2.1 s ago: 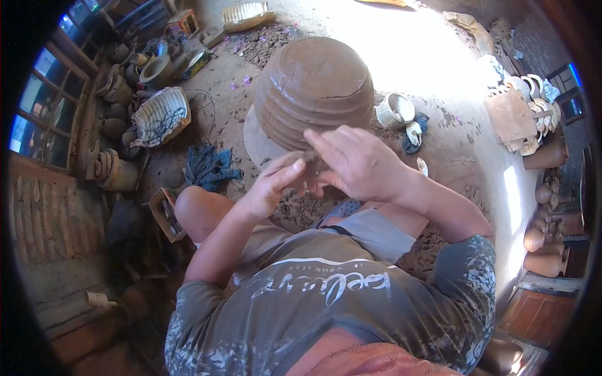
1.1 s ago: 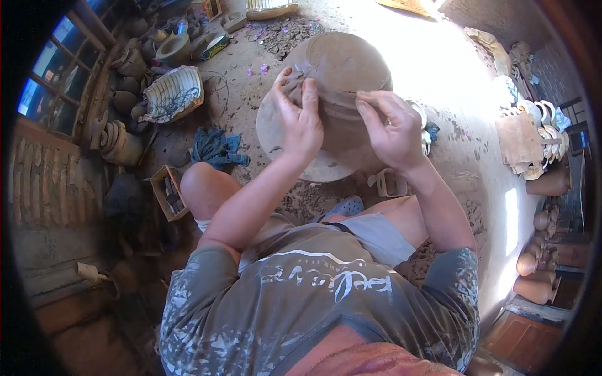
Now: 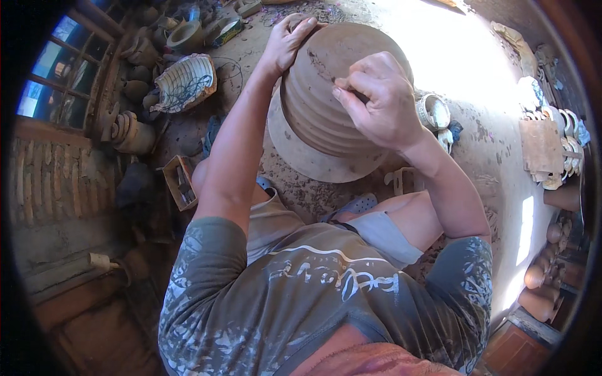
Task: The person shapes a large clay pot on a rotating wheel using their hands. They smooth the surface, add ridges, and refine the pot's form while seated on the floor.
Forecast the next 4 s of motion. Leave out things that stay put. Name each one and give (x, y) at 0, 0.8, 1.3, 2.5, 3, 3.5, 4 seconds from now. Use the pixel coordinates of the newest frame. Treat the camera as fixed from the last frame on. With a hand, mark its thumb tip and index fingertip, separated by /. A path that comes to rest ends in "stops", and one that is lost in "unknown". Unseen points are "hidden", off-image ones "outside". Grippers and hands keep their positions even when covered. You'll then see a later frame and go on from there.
small lump of clay: (295, 25) (277, 51) (304, 104) (295, 112) (329, 187) (332, 169) (331, 158)
left hand: (315, 21)/(318, 21) (287, 36)/(289, 38) (316, 98)/(294, 82) (308, 113)/(301, 96) (332, 151)/(347, 189) (352, 176)/(351, 173) (356, 172)/(355, 172)
right hand: (343, 90)/(347, 90) (405, 130)/(397, 78) (376, 139)/(392, 80) (382, 132)/(376, 120) (341, 204)/(347, 183) (353, 185)/(350, 164) (360, 186)/(355, 169)

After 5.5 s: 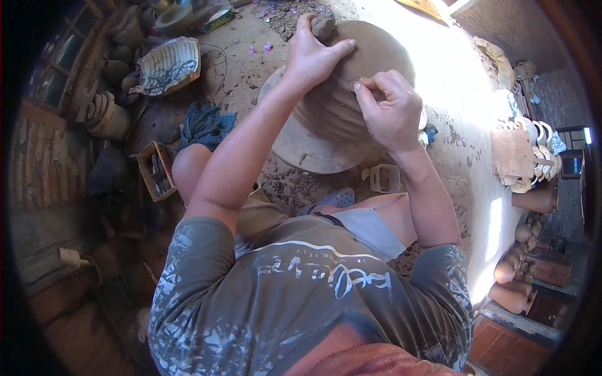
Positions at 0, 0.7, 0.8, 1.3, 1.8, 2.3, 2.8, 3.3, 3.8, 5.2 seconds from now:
small lump of clay: (323, 27) (332, 16) (331, 14) (329, 14) (310, 21) (285, 42) (358, 156) (367, 151) (366, 156) (306, 48)
left hand: (353, 44)/(315, 18) (352, 29)/(334, 9) (351, 24)/(335, 10) (345, 13)/(326, 9) (325, 13)/(316, 14) (287, 33)/(302, 39) (368, 133)/(363, 164) (370, 147)/(368, 146) (364, 117)/(369, 144) (335, 49)/(302, 33)
right hand: (361, 85)/(367, 89) (388, 105)/(405, 105) (379, 101)/(399, 98) (350, 85)/(377, 73) (337, 74)/(353, 56) (345, 31)/(354, 33) (369, 169)/(372, 144) (375, 176)/(382, 147) (374, 174)/(383, 156) (381, 100)/(383, 97)

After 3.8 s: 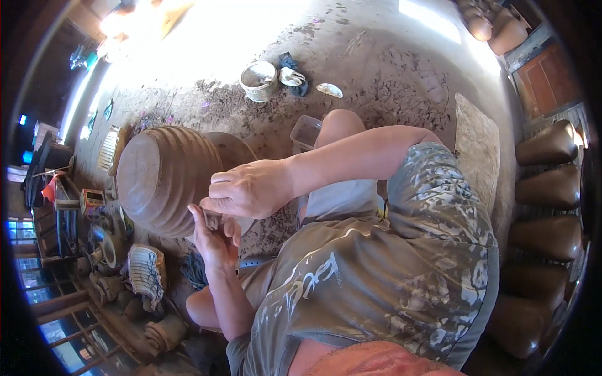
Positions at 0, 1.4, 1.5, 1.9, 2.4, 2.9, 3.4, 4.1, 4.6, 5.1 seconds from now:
round pottery wheel: (214, 186) (216, 195) (217, 195) (221, 190) (223, 192) (223, 192) (215, 195) (209, 202) (210, 202) (206, 207)
small lump of clay: (215, 219) (135, 228) (137, 227) (128, 210) (123, 201) (124, 196) (131, 209) (145, 225) stops
left hand: (185, 208)/(214, 203) (135, 211)/(125, 225) (135, 211)/(127, 224) (129, 199)/(122, 205) (126, 190)/(121, 189) (124, 189)/(125, 183) (128, 203)/(130, 200) (142, 215)/(135, 217) stops
right hand: (230, 222)/(216, 206) (172, 190)/(169, 189) (170, 195)/(168, 195) (164, 205)/(164, 204) (181, 168)/(176, 165) (174, 187)/(169, 175) (151, 215)/(144, 203) (204, 172)/(210, 168) (160, 206)/(158, 202) (151, 207)/(152, 206)

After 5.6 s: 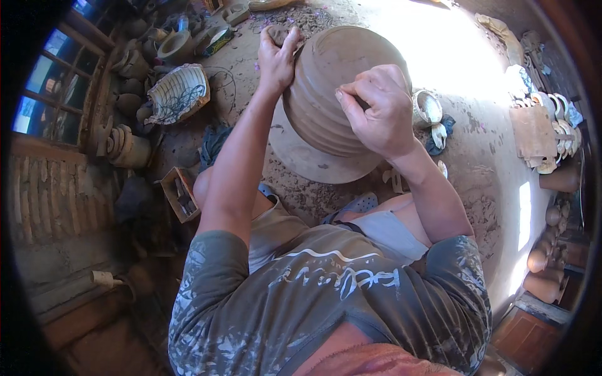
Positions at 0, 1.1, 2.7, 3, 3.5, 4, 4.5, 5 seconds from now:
small lump of clay: (279, 36) (278, 44) (353, 174) (352, 179) (353, 176) (352, 173) (328, 133) (303, 94)
left hand: (296, 31)/(286, 30) (292, 36)/(285, 42) (356, 161)/(361, 155) (364, 168)/(361, 182) (367, 173)/(356, 192) (370, 184)/(362, 187) (365, 153)/(356, 144) (313, 95)/(295, 78)
right hand: (346, 94)/(349, 95) (370, 108)/(375, 106) (360, 183)/(355, 168) (368, 191)/(362, 168) (371, 187)/(366, 174) (371, 189)/(366, 171) (383, 165)/(384, 158) (338, 86)/(338, 79)

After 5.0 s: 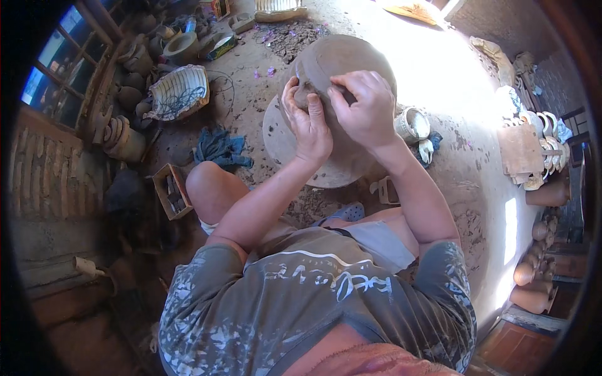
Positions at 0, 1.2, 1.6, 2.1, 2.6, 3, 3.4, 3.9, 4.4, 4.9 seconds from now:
round pottery wheel: (321, 135) (322, 135) (327, 136) (328, 134) (329, 135) (328, 138) (330, 141) stops
small lump of clay: (303, 96) (298, 47) (292, 59) (307, 125) (318, 145) (290, 108) (296, 120) (308, 186) (330, 174) (306, 113)
left hand: (312, 96)/(297, 83) (301, 35)/(309, 44) (287, 45)/(296, 53) (314, 129)/(297, 106) (309, 149)/(326, 130) (300, 110)/(285, 88) (306, 124)/(285, 97) (308, 167)/(302, 198) (341, 169)/(338, 172) (311, 116)/(301, 92)
right hand: (335, 89)/(337, 83) (367, 104)/(371, 102) (391, 121)/(388, 90) (375, 132)/(377, 86) (357, 133)/(347, 91) (401, 84)/(395, 82) (389, 111)/(388, 114) (317, 198)/(320, 178) (348, 181)/(346, 171) (384, 123)/(385, 116)

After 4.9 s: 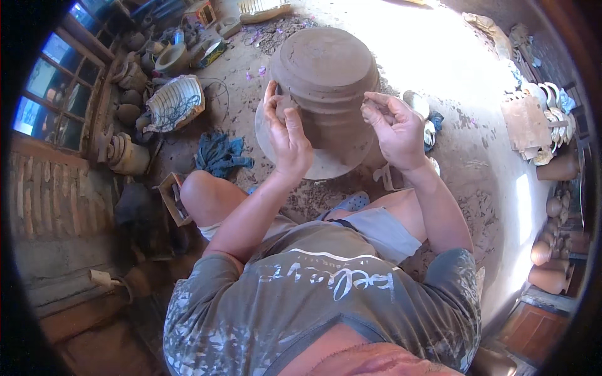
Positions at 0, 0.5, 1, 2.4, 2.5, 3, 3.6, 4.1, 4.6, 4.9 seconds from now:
round pottery wheel: (313, 130) (308, 132) (312, 129) (301, 130) (300, 129) (301, 131) (303, 131) (306, 132) (302, 131) (298, 131)
small lump of clay: (283, 108) (263, 99) (263, 68) hidden hidden hidden hidden hidden hidden hidden
left hand: (287, 110)/(277, 88) (262, 91)/(268, 78) (248, 59)/(266, 58) (260, 50)/(270, 55) (261, 55)/(268, 57) (256, 62)/(263, 63) (264, 66)/(272, 60) (257, 50)/(266, 53) (258, 62)/(263, 63) (256, 81)/(262, 78)
right hand: (365, 107)/(366, 99) (344, 99)/(346, 95) (336, 93)/(348, 97) (296, 77)/(302, 69) (283, 66)/(289, 56) (386, 67)/(385, 65) (359, 93)/(362, 89) (365, 97)/(383, 91) (331, 89)/(361, 78) (305, 84)/(332, 69)

